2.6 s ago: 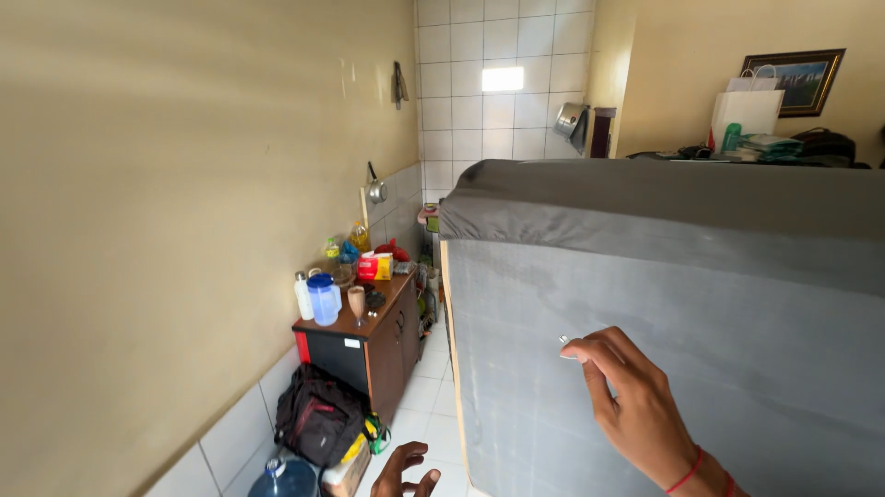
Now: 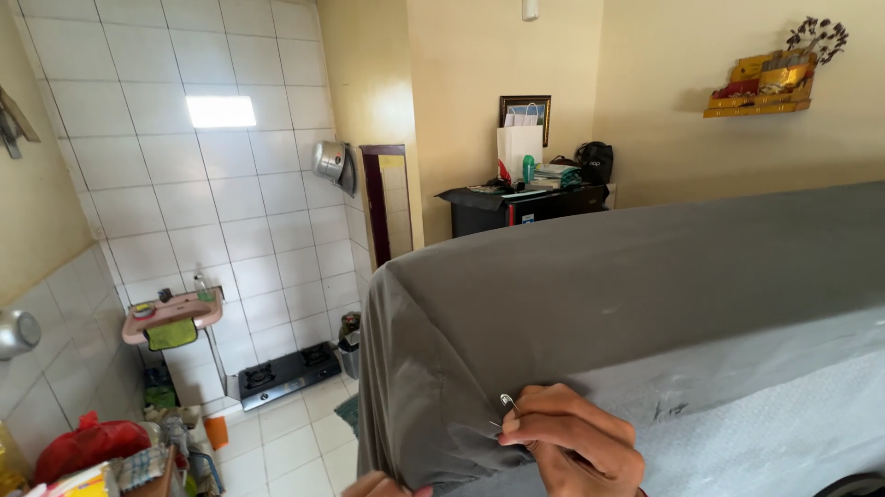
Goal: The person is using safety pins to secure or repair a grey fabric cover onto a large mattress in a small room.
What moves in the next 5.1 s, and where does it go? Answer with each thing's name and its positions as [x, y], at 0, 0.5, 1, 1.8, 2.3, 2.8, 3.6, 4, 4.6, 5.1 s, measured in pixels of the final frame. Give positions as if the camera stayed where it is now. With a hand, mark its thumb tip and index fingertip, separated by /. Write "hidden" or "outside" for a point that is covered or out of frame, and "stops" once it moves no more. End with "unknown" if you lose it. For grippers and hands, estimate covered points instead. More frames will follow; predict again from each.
silver safety pin: [506, 407] [502, 421] [499, 435] [486, 424] [439, 416] [450, 407] [436, 402] [419, 394] [416, 415] [429, 418]
right hand: [523, 409]/[508, 436] [508, 384]/[510, 392] [529, 440]/[511, 450] [509, 457]/[495, 449] [462, 415]/[444, 410] [477, 397]/[449, 404] [458, 395]/[436, 395] [437, 376]/[428, 390] [465, 382]/[447, 401] [458, 388]/[458, 407]

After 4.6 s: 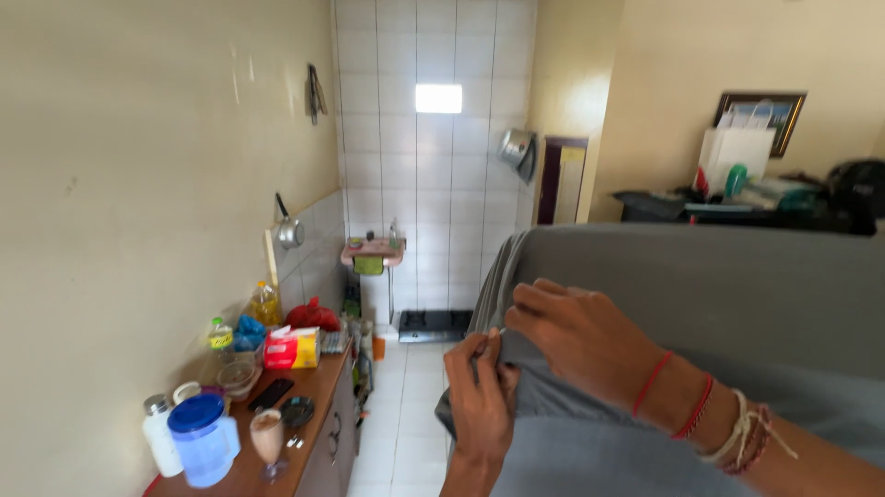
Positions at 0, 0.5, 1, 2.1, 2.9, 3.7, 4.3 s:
right hand: [544, 324]/[524, 330] [536, 325]/[530, 335] [528, 322]/[529, 334] [523, 325]/[522, 336] [513, 323]/[519, 342] [503, 322]/[500, 326] [509, 324]/[501, 326]

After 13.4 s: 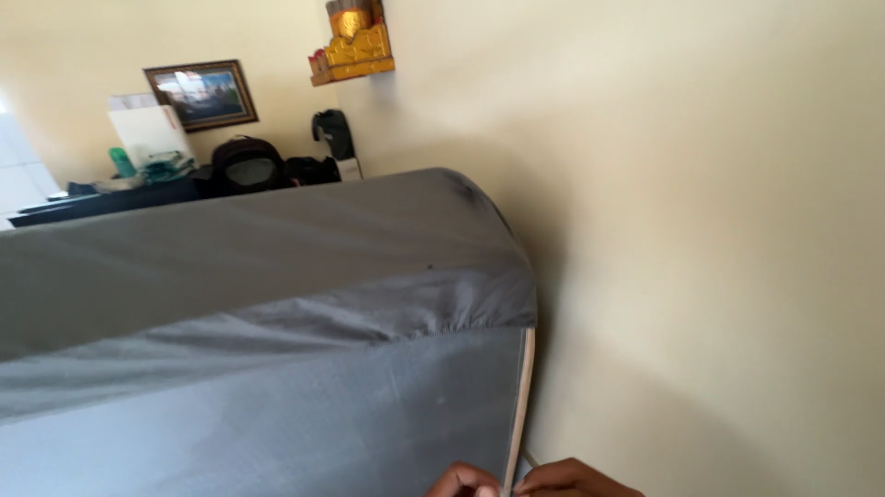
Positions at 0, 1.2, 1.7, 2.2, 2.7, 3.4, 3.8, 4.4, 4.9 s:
silver safety pin: hidden [521, 345] [531, 336] [543, 325] [539, 282] [509, 262] [511, 260] [505, 263] [502, 265]
right hand: [536, 473]/[518, 477] [518, 359]/[522, 360] unknown

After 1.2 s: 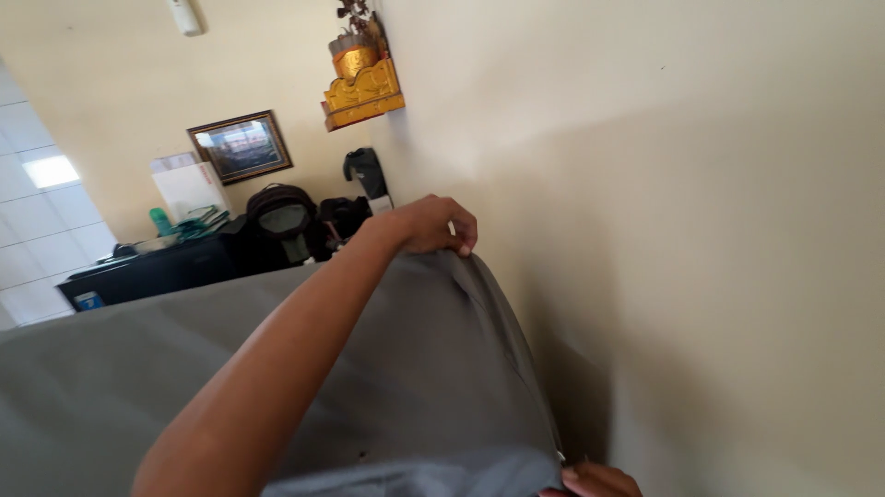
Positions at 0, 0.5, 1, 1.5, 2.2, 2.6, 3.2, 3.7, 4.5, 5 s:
silver safety pin: [560, 457] [571, 454] [584, 450] [561, 419] [497, 409] [498, 409] [492, 408] stops
left hand: [460, 247]/[466, 257] [494, 247]/[494, 251] [535, 407]/[506, 392] [478, 417]/[461, 388] [453, 419]/[459, 408] [450, 419]/[460, 408] [459, 428]/[461, 411] [449, 418]/[459, 422] [462, 422]/[454, 417] [457, 413]/[456, 405]

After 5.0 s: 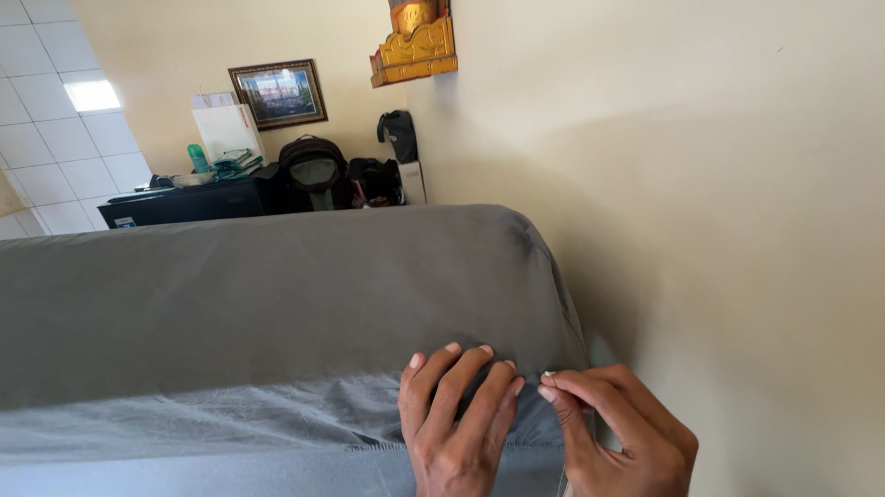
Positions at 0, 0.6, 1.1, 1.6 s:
silver safety pin: [546, 374] [539, 384] [536, 385] [530, 360]

